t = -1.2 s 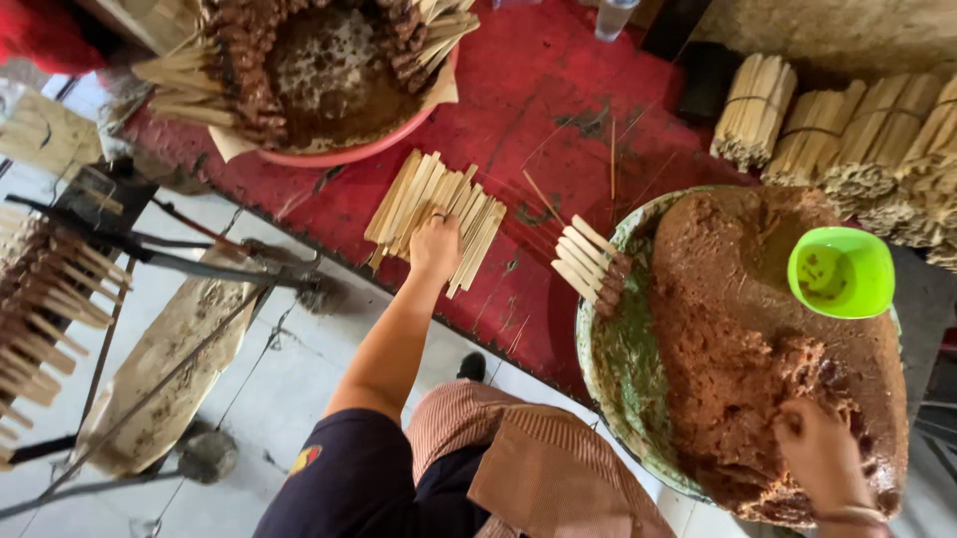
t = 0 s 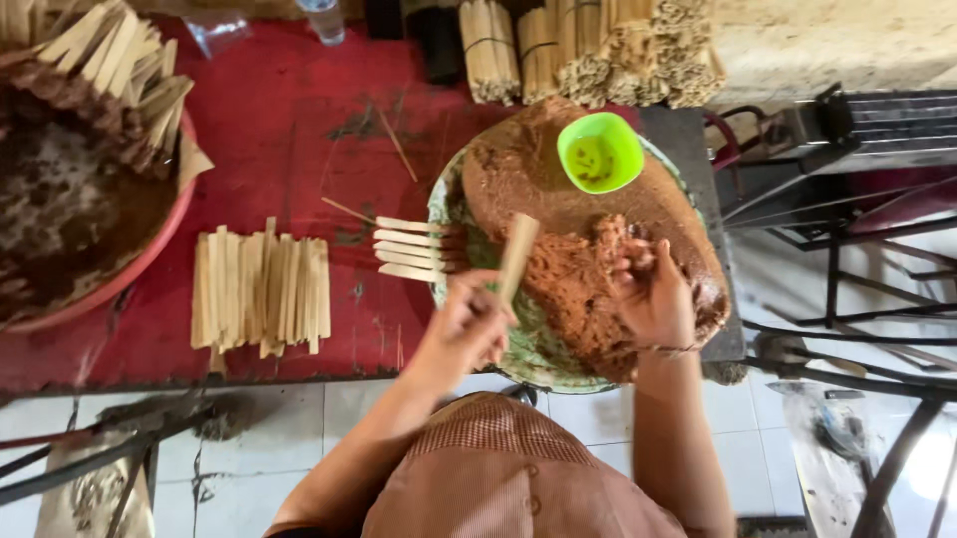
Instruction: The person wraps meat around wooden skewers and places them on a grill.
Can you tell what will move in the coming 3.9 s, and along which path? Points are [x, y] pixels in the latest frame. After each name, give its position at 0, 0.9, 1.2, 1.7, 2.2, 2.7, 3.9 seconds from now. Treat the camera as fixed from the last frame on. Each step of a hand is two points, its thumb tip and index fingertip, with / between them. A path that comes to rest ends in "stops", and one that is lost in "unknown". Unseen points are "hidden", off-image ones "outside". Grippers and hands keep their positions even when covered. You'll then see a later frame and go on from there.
flat wooden skewer: [514, 262] [603, 290] [627, 300] [610, 325] [603, 282] [432, 210] [418, 225]
small portion of minced meat: [631, 262] [636, 270] [653, 288] [639, 304] [641, 257] [460, 199] [448, 225]
left hand: [498, 311]/[494, 284] [584, 320]/[591, 301] [608, 326]/[621, 313] [602, 333]/[605, 331] [577, 295]/[581, 303] [415, 226]/[428, 208] [330, 293]/[318, 292]
right hand: [665, 240]/[646, 253] [697, 258]/[639, 233] [717, 271]/[653, 240] [687, 256]/[656, 270] [692, 218]/[654, 236] [594, 170]/[598, 152] [708, 263]/[706, 288]

